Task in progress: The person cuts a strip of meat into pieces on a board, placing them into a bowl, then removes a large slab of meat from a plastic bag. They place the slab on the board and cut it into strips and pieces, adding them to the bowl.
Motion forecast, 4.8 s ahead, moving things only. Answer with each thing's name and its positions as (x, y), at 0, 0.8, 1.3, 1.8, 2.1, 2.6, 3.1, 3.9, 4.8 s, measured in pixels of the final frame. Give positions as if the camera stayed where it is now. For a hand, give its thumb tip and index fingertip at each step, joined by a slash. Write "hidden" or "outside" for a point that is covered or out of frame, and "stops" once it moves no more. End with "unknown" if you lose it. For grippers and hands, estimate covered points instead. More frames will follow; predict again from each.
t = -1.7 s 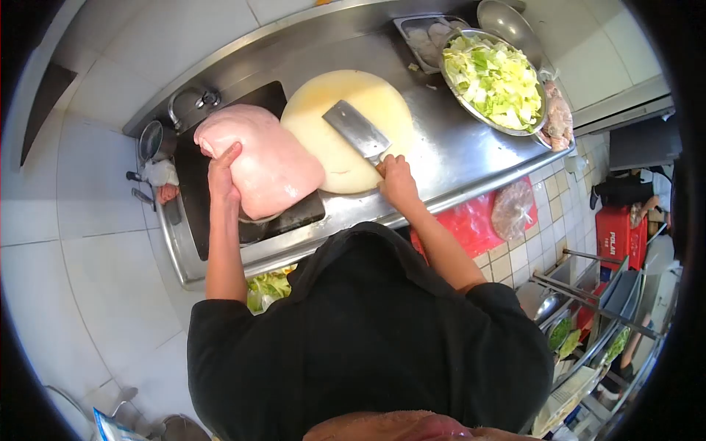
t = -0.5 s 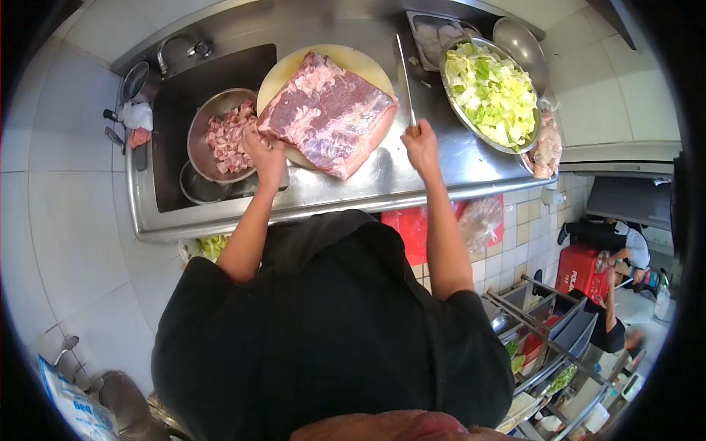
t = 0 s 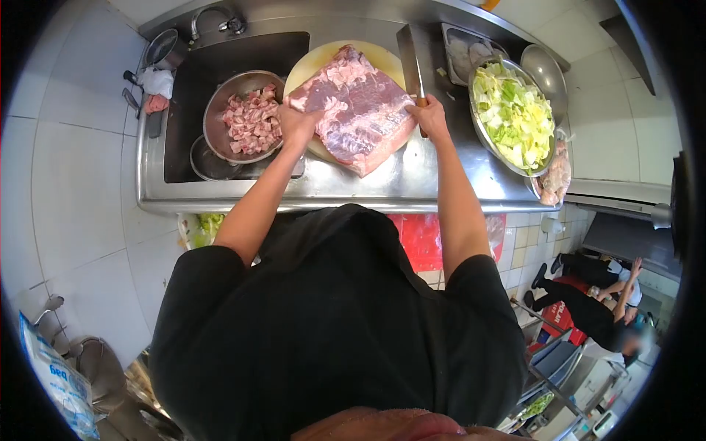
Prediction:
steel cleaver: (411, 64) (413, 106) (410, 107) (395, 74) (391, 75) (392, 81) (385, 53) (382, 51) (389, 91)
left hand: (318, 111)/(296, 102) (331, 74)/(333, 52) (355, 75)/(344, 57) (377, 80)/(379, 61) (379, 83)/(382, 62) (379, 84)/(382, 63) (380, 85)/(383, 64) (377, 97)/(381, 64) (377, 121)/(379, 94)
right hand: (407, 107)/(416, 107) (402, 149)/(409, 151) (401, 146)/(406, 151) (404, 108)/(399, 112) (393, 110)/(391, 116) (395, 117)/(393, 124) (390, 75)/(388, 86) (387, 75)/(387, 85) (396, 119)/(392, 136)

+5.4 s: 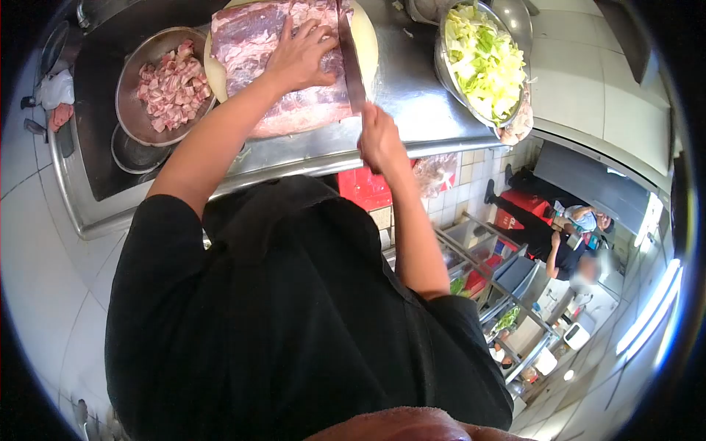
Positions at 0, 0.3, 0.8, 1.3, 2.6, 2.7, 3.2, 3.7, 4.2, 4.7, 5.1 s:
steel cleaver: (352, 64) (347, 45) (349, 58) outside (345, 37) (347, 54) outside (361, 67) outside (365, 87) (370, 38)
pork belly strip: hidden hidden hidden hidden hidden hidden (361, 64) (366, 45) (362, 16) (372, 62) (386, 49)
left hand: (330, 75)/(333, 40) (331, 75)/(336, 40) (323, 43)/outside (318, 45)/(307, 1) (321, 39)/outside (322, 36)/outside (322, 34)/outside (317, 47)/(306, 1) (313, 43)/outside (314, 41)/outside (318, 28)/(318, 3)
right hand: (366, 98)/(356, 111) (359, 80)/(350, 94) (363, 108)/(359, 110) (342, 22)/(337, 29) (352, 78)/(349, 82) (352, 93)/(351, 96) outside (374, 111)/(361, 119) (347, 33)/(341, 40) (384, 130)/(377, 133) (382, 83)/(370, 87)

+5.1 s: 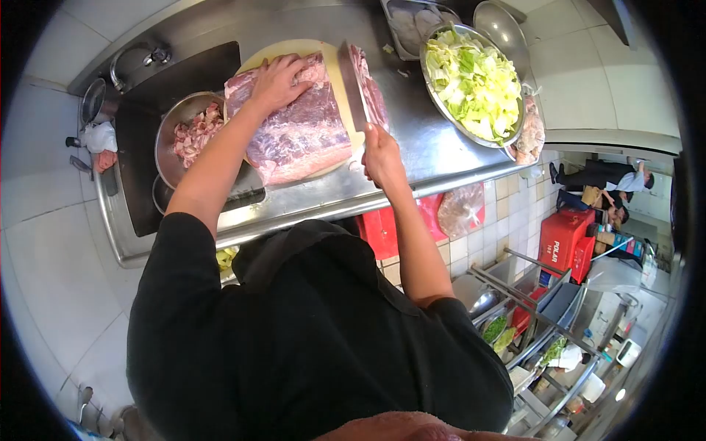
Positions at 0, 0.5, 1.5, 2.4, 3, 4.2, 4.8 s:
steel cleaver: (352, 86) (323, 80) (306, 47) (313, 70) (335, 120) (303, 42) (342, 106)
left hand: (310, 86)/(306, 63) (309, 85)/(307, 60) (309, 92)/(307, 65) (309, 108)/(307, 76) (310, 107)/(281, 59) (305, 99)/(287, 59) (309, 95)/(287, 53)
right hand: (368, 125)/(362, 131) (337, 117)/(335, 127) (319, 71)/(322, 83) (325, 93)/(328, 106) (353, 151)/(354, 164) (314, 53)/(320, 62) (368, 137)/(366, 157)

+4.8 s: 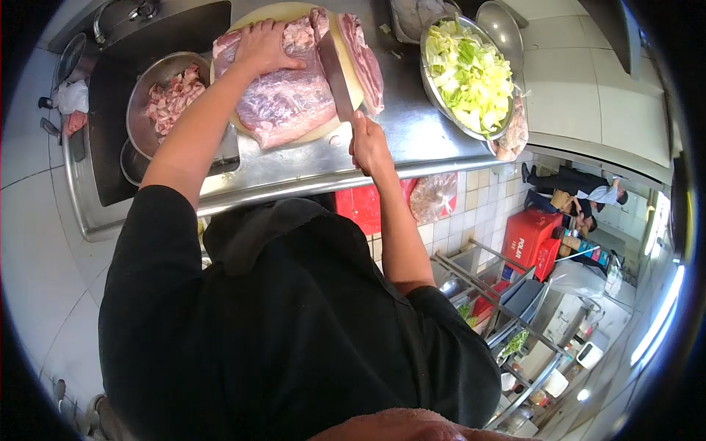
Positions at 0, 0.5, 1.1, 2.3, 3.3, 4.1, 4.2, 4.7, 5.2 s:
steel cleaver: (336, 77) (330, 78) outside (329, 71) (309, 41) (297, 13) (307, 38) (295, 11) (318, 72)
pork belly strip: (325, 46) (325, 46) (325, 46) (336, 47) (350, 47) stops
left hand: (301, 62)/(286, 17) (297, 63)/(286, 16) (297, 60)/(281, 18) (299, 61)/(288, 14) (290, 50)/(290, 26) (292, 54)/(290, 29) (292, 54)/(290, 28) (294, 75)/(296, 44) (287, 64)/(275, 18)
right hand: (359, 111)/(353, 132) (344, 113)/(344, 118) (328, 10)/(329, 23) (347, 102)/(344, 111) (329, 76)/(324, 89) (313, 47)/(310, 61) (327, 71)/(322, 90) (311, 34)/(309, 58) (337, 103)/(336, 126)

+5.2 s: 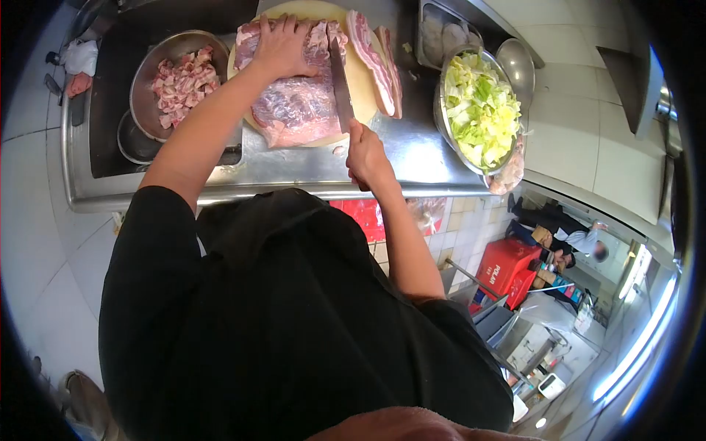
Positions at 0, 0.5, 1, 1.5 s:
steel cleaver: (341, 84) (330, 39) (332, 1) (345, 103)
left hand: (308, 67)/(307, 18) (312, 70)/(305, 23) (314, 71)/(305, 24) (321, 120)/(319, 77)
right hand: (354, 120)/(347, 141) (334, 73)/(334, 84) (351, 13)/(351, 26) (360, 140)/(354, 151)

